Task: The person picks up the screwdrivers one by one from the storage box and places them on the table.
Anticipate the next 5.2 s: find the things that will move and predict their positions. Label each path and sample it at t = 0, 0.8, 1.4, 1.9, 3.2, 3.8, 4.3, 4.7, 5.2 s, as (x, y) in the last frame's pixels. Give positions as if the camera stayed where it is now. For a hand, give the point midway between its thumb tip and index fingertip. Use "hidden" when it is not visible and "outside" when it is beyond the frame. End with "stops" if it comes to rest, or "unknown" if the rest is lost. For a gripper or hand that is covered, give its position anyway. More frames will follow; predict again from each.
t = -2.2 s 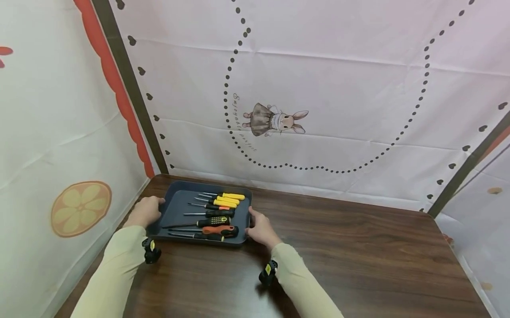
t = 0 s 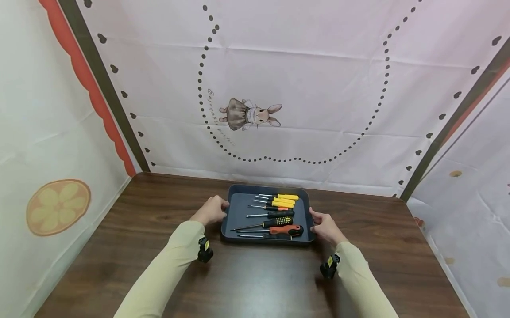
yellow-handled screwdriver: (274, 200) (274, 200) (274, 200) (274, 200) (274, 200) (284, 201) (283, 201) (284, 201) (284, 196)
left hand: (218, 210) (218, 209) (218, 206) (256, 191) (274, 195) stops

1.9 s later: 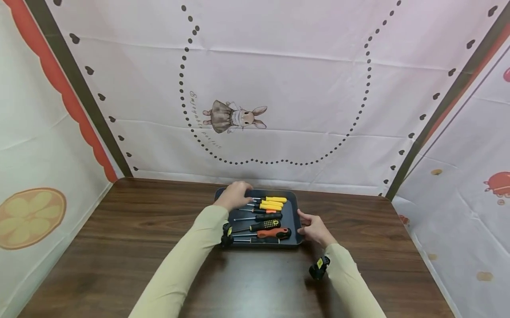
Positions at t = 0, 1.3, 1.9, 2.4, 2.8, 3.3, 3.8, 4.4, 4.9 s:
yellow-handled screwdriver: (263, 202) (263, 202) (272, 203) (271, 203) (272, 203) (272, 198) (270, 191) (243, 188) (219, 188)
left hand: (243, 194) (262, 197) (261, 198) (262, 199) (262, 200) (263, 197) (259, 191) (233, 187) (209, 188)

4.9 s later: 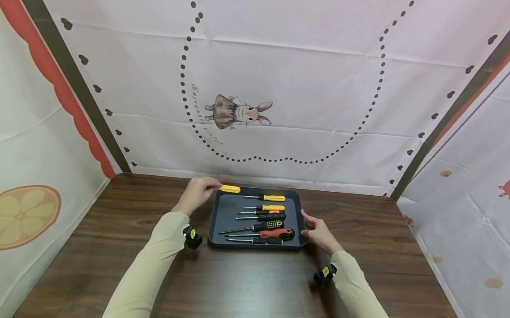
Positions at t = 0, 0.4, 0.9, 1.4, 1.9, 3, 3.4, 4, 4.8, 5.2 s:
yellow-handled screwdriver: (222, 187) (202, 190) (197, 193) (198, 195) (199, 195) (199, 195) (203, 197) stops
left hand: (210, 186) (192, 188) (186, 191) (188, 194) (188, 195) (192, 192) (202, 185) (210, 185) (260, 189) (268, 196)

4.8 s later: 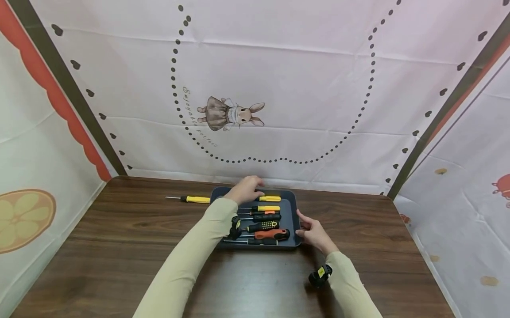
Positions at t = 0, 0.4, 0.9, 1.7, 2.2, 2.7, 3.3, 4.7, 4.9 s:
yellow-handled screwdriver: (261, 198) (261, 198) (265, 198) (265, 202) (265, 200) (262, 196) (238, 190) (188, 201) (189, 204)
left hand: (255, 190) (264, 196) (260, 199) (257, 200) (257, 200) (252, 195) (229, 189) (179, 199) (179, 202)

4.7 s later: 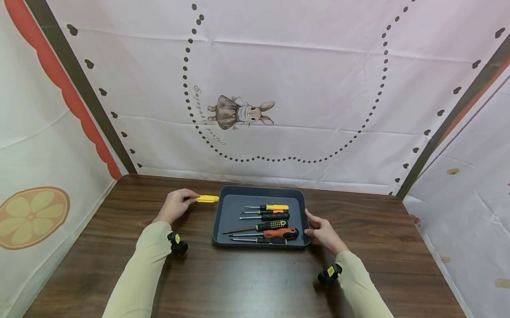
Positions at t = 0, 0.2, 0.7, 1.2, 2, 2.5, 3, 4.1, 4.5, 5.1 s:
left hand: (189, 198) (189, 200) (190, 203) (191, 202) (191, 202) (192, 204) (192, 204) (237, 186) (258, 194) (266, 203)

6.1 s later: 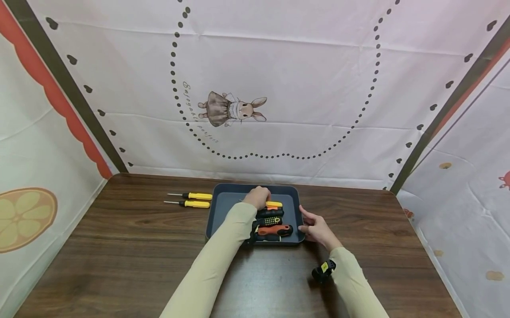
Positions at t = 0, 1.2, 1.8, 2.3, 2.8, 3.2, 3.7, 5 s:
short yellow-handled screwdriver: (266, 203) (245, 194) (215, 197) (198, 197) (190, 204) (189, 209) (190, 211) (189, 215)
left hand: (257, 203) (237, 193) (208, 196) (191, 196) (182, 203) (182, 208) (183, 210) (182, 212)

